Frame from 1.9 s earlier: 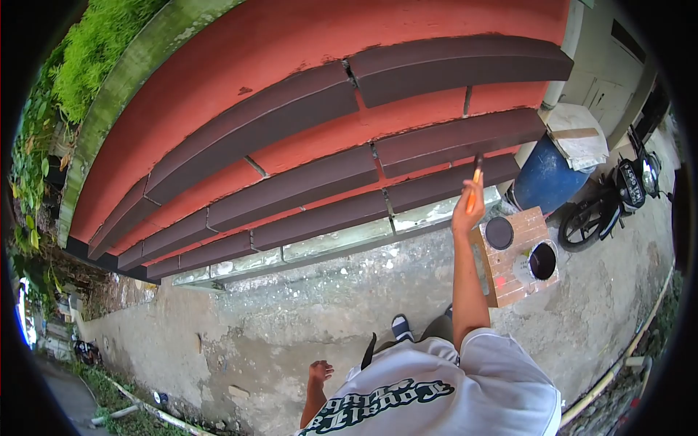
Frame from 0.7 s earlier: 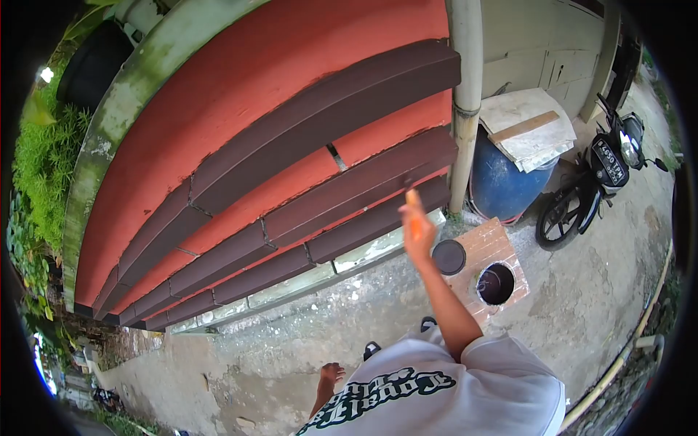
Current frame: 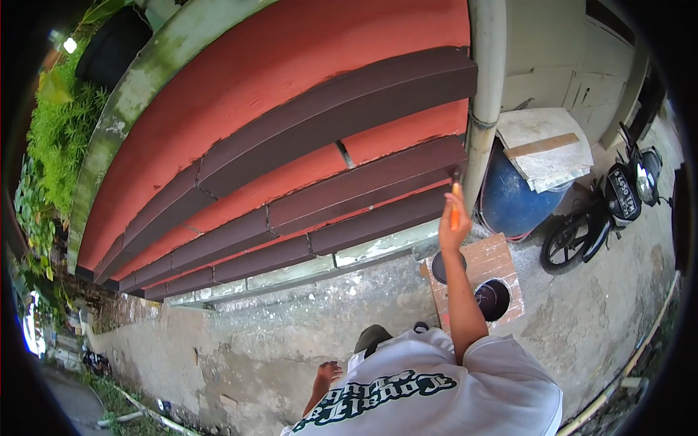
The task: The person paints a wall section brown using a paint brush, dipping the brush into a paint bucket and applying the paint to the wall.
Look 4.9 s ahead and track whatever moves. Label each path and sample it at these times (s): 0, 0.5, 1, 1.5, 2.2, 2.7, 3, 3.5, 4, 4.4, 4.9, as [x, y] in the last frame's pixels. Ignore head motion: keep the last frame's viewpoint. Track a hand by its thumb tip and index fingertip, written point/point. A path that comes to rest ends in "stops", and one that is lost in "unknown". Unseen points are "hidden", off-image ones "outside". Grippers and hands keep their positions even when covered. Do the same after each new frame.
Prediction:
paint brush with orange handle: [456, 195] [362, 222] [476, 189] [422, 208] [375, 220] [278, 253] [328, 243] [274, 254] [353, 238] [416, 331] [477, 347]
left hand: [337, 362]/[338, 362] [331, 360]/[334, 363] [334, 361]/[337, 363] [332, 352]/[337, 354] [313, 370]/[318, 372] [291, 378]/[295, 378] [283, 383]/[287, 383] [282, 369]/[285, 368] [288, 386]/[292, 386] [295, 363]/[298, 365] [318, 345]/[319, 346]
right hand: [451, 200]/[449, 194] [362, 234]/[359, 228] [473, 197]/[471, 189] [422, 217]/[419, 211] [372, 232]/[365, 227] [282, 266]/[278, 264] [323, 249]/[322, 244] [278, 266]/[275, 262] [351, 250]/[348, 243] [410, 339]/[410, 334] [478, 352]/[480, 348]

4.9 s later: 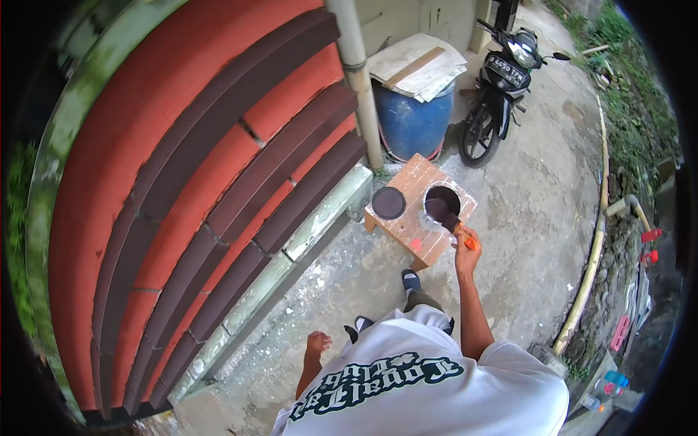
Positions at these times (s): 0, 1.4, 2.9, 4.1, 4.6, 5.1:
paint brush with orange handle: [457, 229] [440, 208] [307, 202] [195, 249] [181, 259] [173, 277]
left hand: [324, 334]/[325, 334] [328, 336]/[330, 338] [333, 381]/[335, 380] [274, 390]/[276, 389] [267, 382]/[272, 382] [252, 384]/[255, 384]
right hand: [461, 230]/[460, 228] [439, 207]/[442, 208] [329, 198]/[316, 195] [193, 251]/[196, 247] [180, 261]/[182, 258] [170, 277]/[173, 276]

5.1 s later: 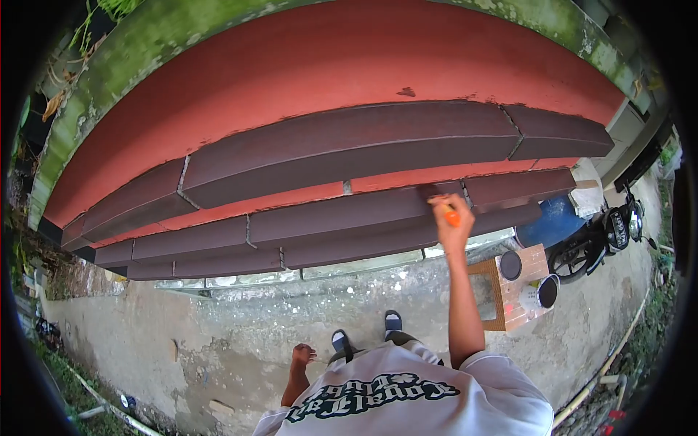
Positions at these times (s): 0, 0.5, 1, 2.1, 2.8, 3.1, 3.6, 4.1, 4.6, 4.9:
paint brush with orange handle: [441, 204] [356, 219] [352, 221] [282, 236] [278, 235] [239, 242] [310, 230] [344, 223] [463, 204] [435, 211]
left hand: [308, 345]/[311, 346] [289, 360]/[294, 360] [278, 352]/[282, 352] [266, 355]/[270, 356] [271, 364]/[276, 365] [274, 365]/[278, 366] [288, 363]/[292, 363] [304, 368]/[307, 369] [328, 355]/[330, 354] [336, 361]/[337, 360]
right hand: [438, 202]/[440, 203] [354, 220]/[359, 222] [351, 220]/[353, 220] [280, 235]/[285, 235] [276, 234]/[281, 236] [236, 241]/[241, 240] [309, 228]/[313, 229] [341, 220]/[344, 220] [462, 201]/[468, 205] [434, 210]/[437, 209]

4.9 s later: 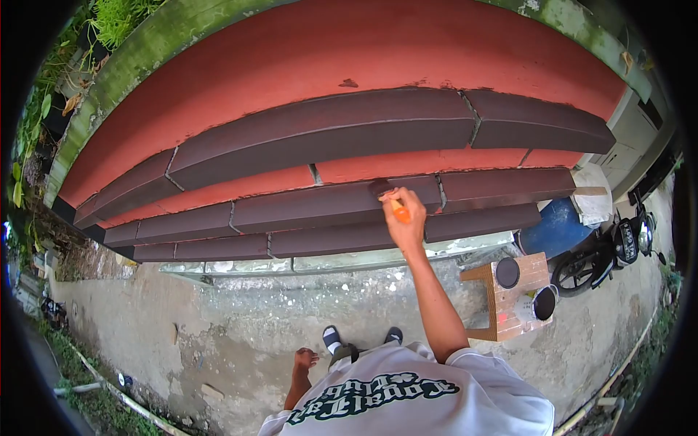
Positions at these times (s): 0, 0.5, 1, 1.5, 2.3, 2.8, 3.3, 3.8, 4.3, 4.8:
paint brush with orange handle: [392, 201] [445, 183] [381, 175] [401, 179] [347, 189] [236, 203] [260, 199] [295, 187] [242, 201] [390, 173]
left hand: [311, 350]/[313, 350] [304, 360]/[307, 360] [285, 349]/[288, 350] [270, 346]/[273, 346] [251, 345]/[254, 346] [255, 353]/[259, 354] [250, 349]/[253, 350] [255, 357]/[259, 358] [258, 350]/[262, 351] [274, 349]/[277, 349]
right hand: [391, 199]/[393, 198] [441, 180]/[444, 177] [374, 179]/[379, 176] [396, 178]/[403, 172] [333, 189]/[343, 184] [230, 204]/[236, 202] [261, 203]/[262, 192] [284, 191]/[293, 191] [232, 208]/[241, 203] [378, 181]/[388, 180]

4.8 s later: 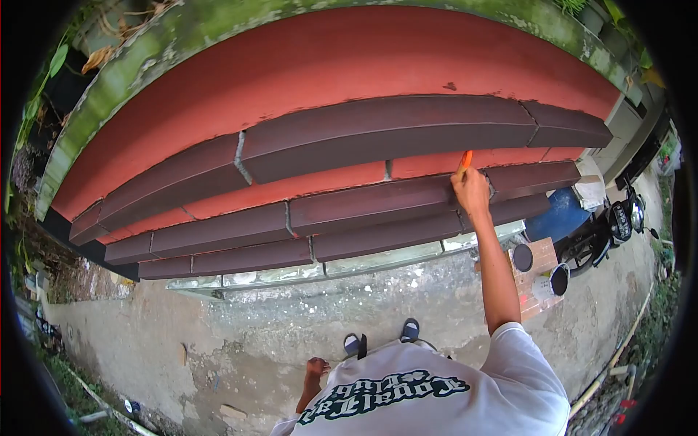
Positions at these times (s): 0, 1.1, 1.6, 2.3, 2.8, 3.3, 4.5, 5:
paint brush with orange handle: [464, 168] [447, 167] [498, 165] [495, 175] [511, 168] [460, 169] [414, 174] [336, 186]
left hand: [322, 358]/[325, 357] [365, 341]/[365, 340] [364, 345]/[364, 344] [364, 346]/[365, 344] [353, 342]/[354, 341] [341, 347]/[343, 346] [306, 359]/[308, 359] [296, 365]/[301, 365]
right hand: [454, 175]/[461, 174] [445, 173]/[446, 172] [497, 167]/[498, 162] [492, 173]/[496, 174] [504, 170]/[507, 171] [451, 168]/[452, 172] [400, 175]/[408, 177] [332, 189]/[335, 176]

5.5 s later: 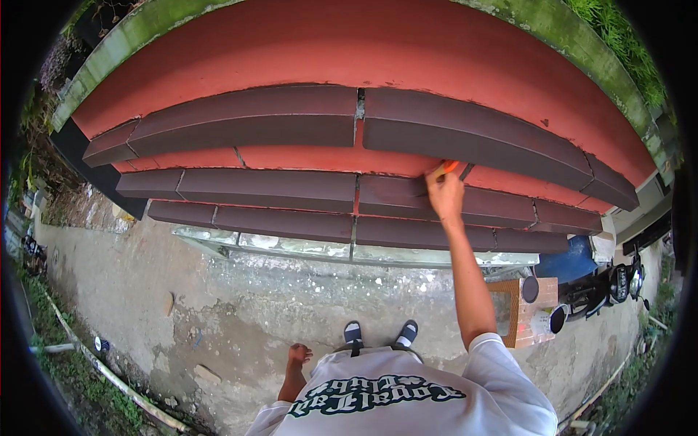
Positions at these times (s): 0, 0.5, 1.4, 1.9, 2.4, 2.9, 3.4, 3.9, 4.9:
paint brush with orange handle: [438, 174] [374, 170] [390, 182] [410, 176] [392, 173] [388, 175] [398, 176] [426, 172] [516, 189]
left hand: [304, 345]/[307, 346] [304, 348]/[307, 348] [301, 351]/[305, 352] [302, 351]/[305, 351] [304, 347]/[307, 348] [305, 355]/[309, 355] [300, 347]/[304, 347] [306, 357]/[308, 354] [355, 331]/[356, 330]
right hand: [430, 172]/[437, 175] [366, 169]/[373, 171] [377, 179]/[382, 183] [397, 175]/[402, 178] [377, 170]/[382, 173] [380, 170]/[385, 173] [390, 172]/[396, 175] [427, 180]/[429, 179] [516, 194]/[519, 191]

